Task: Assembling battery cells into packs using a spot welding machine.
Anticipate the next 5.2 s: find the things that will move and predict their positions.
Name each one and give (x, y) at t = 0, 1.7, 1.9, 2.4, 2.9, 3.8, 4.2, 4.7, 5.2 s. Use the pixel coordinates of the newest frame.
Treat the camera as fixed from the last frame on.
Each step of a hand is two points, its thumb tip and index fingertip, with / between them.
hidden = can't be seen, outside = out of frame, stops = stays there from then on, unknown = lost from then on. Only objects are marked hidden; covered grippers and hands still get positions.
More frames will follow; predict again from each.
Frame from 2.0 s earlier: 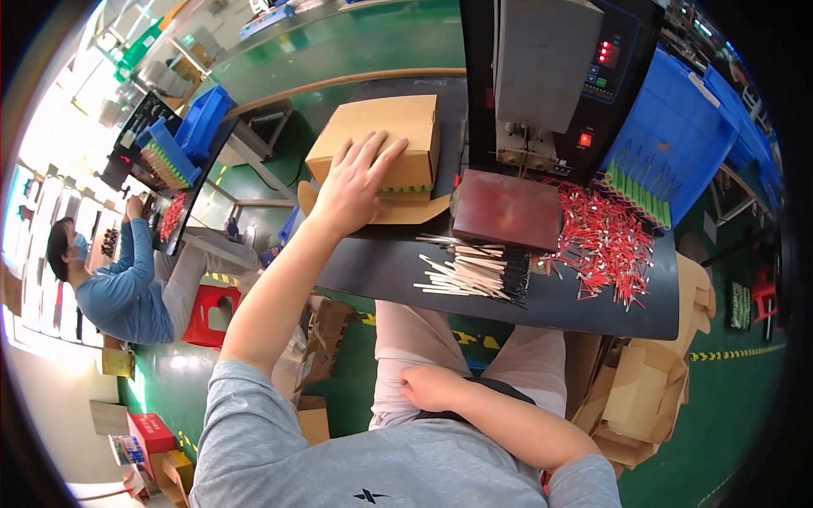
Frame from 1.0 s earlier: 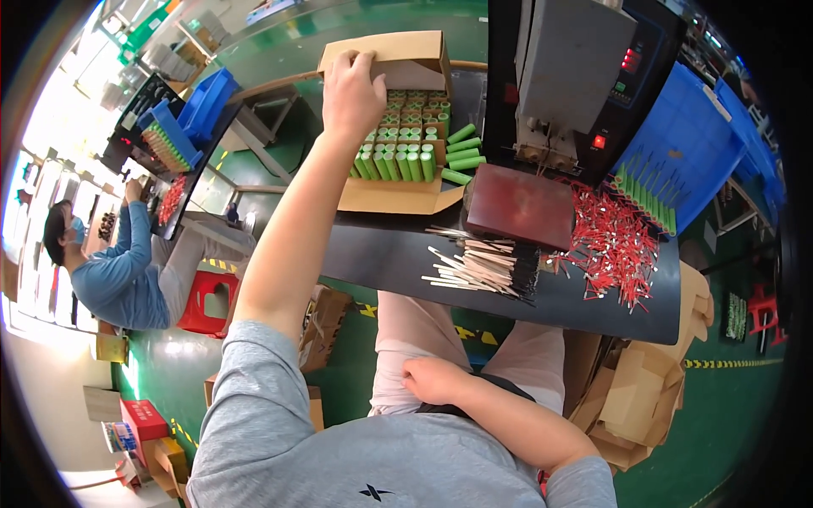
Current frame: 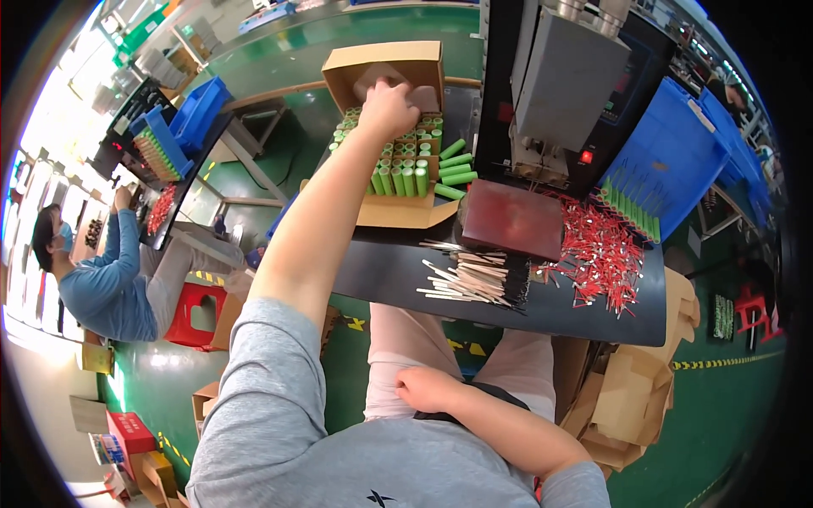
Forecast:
white packing paper: (379, 80) (470, 361) (470, 363) (469, 360) (470, 362) (466, 363) (464, 362) (463, 358) (462, 353)
left hand: (417, 103)/(405, 82) (398, 221)/(410, 207) (397, 224)/(409, 207) (385, 230)/(399, 213) (378, 226)/(398, 200) (372, 163)/(370, 158) stops
right hand: (398, 391)/(402, 389) (480, 371)/(467, 356) (475, 371)/(465, 357) stops

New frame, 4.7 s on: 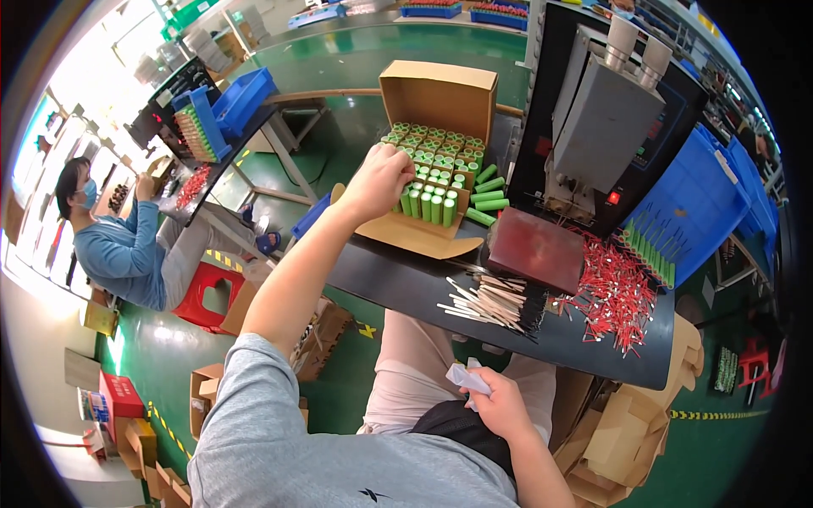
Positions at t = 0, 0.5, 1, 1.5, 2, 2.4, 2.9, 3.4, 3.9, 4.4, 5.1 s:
white packing paper: (468, 377) (469, 371) (469, 365) (442, 135) (442, 140) (441, 141) (441, 131) (443, 115) (425, 103) (392, 253) (507, 411)
cardboard divider grid: (434, 164) (434, 164) (434, 164) (421, 164) (431, 166) (432, 166) (430, 158) (436, 150) (420, 141) (359, 261) (447, 397)
left hand: (407, 175)/(406, 172) (406, 174)/(407, 172) (380, 145)/(377, 137) (363, 139)/(390, 139) (370, 137)/(391, 141) (370, 137)/(392, 140) (369, 138)/(391, 141) (366, 137)/(388, 141) (360, 137)/(386, 144) (340, 137)/(369, 135) (430, 422)/(467, 345)

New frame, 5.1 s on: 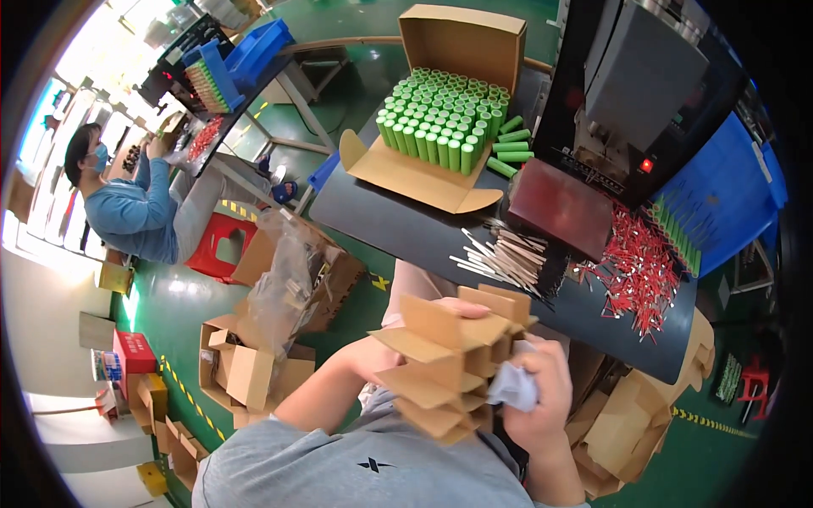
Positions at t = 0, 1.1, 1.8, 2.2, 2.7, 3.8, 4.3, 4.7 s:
white packing paper: (513, 384) (647, 503) (663, 411) (619, 402) (606, 400) hidden hidden hidden
cardboard divider grid: (451, 362) (647, 480) (672, 398) (631, 398) (618, 401) (628, 424) stops
left hand: (429, 389)/(477, 306) (526, 463)/(556, 448) (526, 451)/(541, 435) (528, 446)/(542, 431) (540, 438)/(547, 423) (533, 454)/(549, 446) outside/(586, 503) outside
right hand: (505, 380)/(510, 371) (647, 470)/(651, 458) (651, 407)/(660, 410) (611, 391)/(636, 405) (607, 387)/(630, 405) (572, 411)/(587, 403) (410, 365)/(419, 362) (406, 376)/(415, 376)

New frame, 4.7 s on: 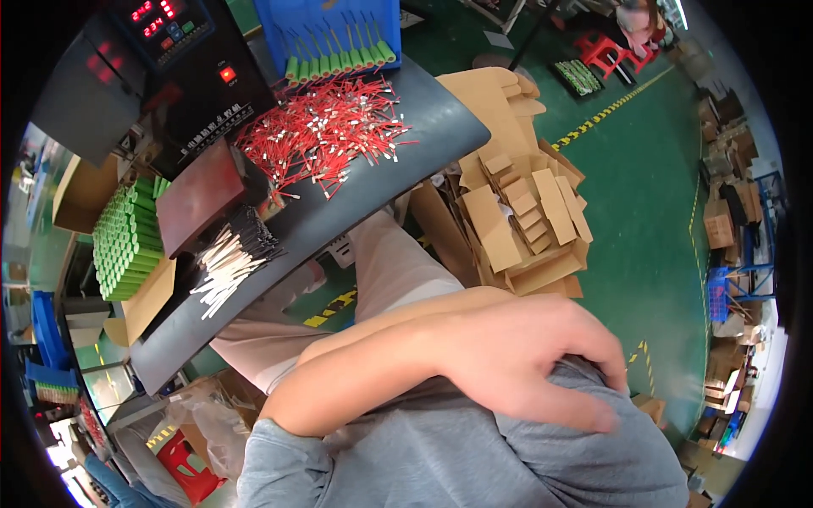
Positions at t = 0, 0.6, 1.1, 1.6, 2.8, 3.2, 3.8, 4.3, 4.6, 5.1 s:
bundle of nickel strips with black wires: hidden hidden hidden hidden (236, 271) (245, 260) (240, 259) (235, 260) (224, 288) (232, 299)
left hand: (593, 423)/(622, 371) (595, 398)/(623, 361) (595, 427)/(646, 377) (604, 392)/(634, 350) (538, 457)/(571, 428) (324, 349)/(331, 336) (255, 293)/(257, 264) (233, 284)/(248, 260) (223, 274)/(235, 254) (228, 288)/(241, 264)
right hand: (314, 403)/(324, 392) (319, 406)/(331, 397) (330, 391)/(344, 384) (325, 392)/(339, 383) (259, 296)/(253, 281) (270, 250)/(254, 236) (268, 246)/(253, 237) (259, 242)/(246, 233) (260, 277)/(237, 267) (262, 298)/(246, 284)

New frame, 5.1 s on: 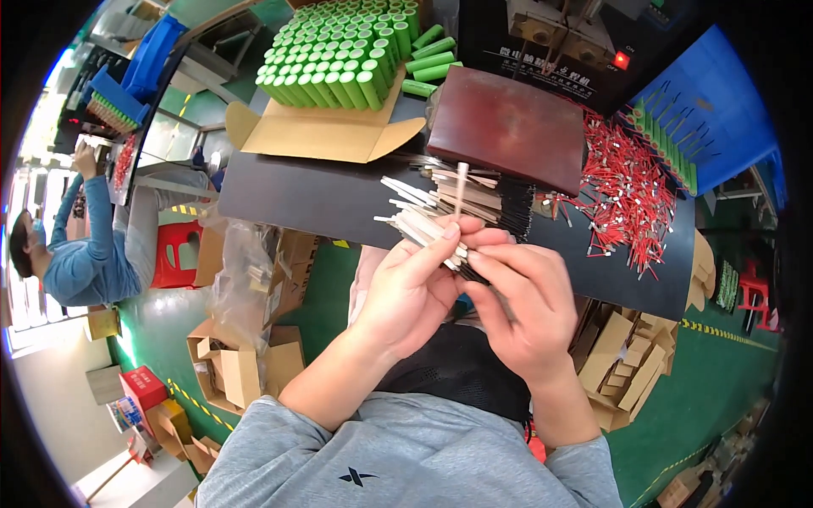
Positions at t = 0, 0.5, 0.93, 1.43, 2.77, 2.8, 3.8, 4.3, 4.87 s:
bundle of nickel strips with black wires: (438, 241) (490, 294) (488, 348) (490, 345) (529, 300) (529, 296) (597, 237) (612, 244) (627, 245)
green battery cell: hidden hidden hidden hidden hidden hidden (367, 83) (363, 111) (365, 119)
left hand: (444, 227)/(474, 218) (518, 303)/(520, 297) (551, 328)/(535, 334) (545, 316)/(517, 348) (520, 319)/(515, 340) (522, 317)/(520, 339) (374, 119)/(360, 71) (370, 121)/(353, 107) (360, 120)/(345, 111)
right hand: (477, 281)/(483, 260) (533, 254)/(482, 257) (534, 253)/(493, 262) (542, 260)/(512, 279) (534, 282)/(509, 282) (544, 280)/(518, 279) (578, 225)/(555, 218) (580, 233)/(566, 228) (609, 227)/(584, 229)

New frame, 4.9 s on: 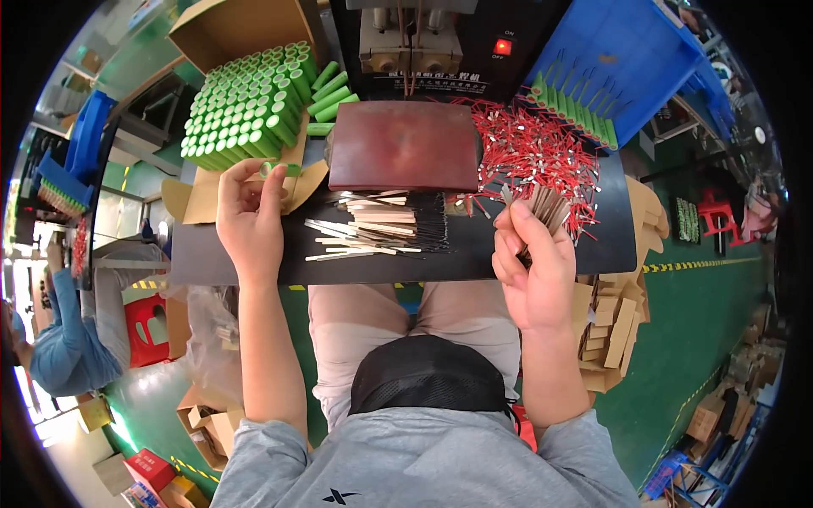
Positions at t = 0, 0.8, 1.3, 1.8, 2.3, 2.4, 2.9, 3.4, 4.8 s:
bundle of nickel strips with black wires: (542, 218) (548, 186) (493, 90) (482, 78) (488, 71) (489, 70) (485, 73) hidden (579, 126)
green battery cell: (282, 170) (273, 170) (402, 115) (415, 109) stops
single nickel strip with black wire: (507, 197) (496, 168) (434, 100) (424, 95) (428, 92) (429, 91) (426, 91) hidden (466, 105)
left hand: (277, 172)/(264, 166) (277, 167)/(269, 151) (407, 132)/(397, 104) (421, 131)/(407, 106) (420, 128)/(404, 102) (429, 130)/(406, 106) (430, 130)/(404, 106) (430, 130)/(405, 105) (418, 129)/(407, 108)
right hand: (520, 208)/(496, 217) (511, 171)/(499, 184) (451, 98)/(446, 112) (435, 88)/(441, 113) unknown

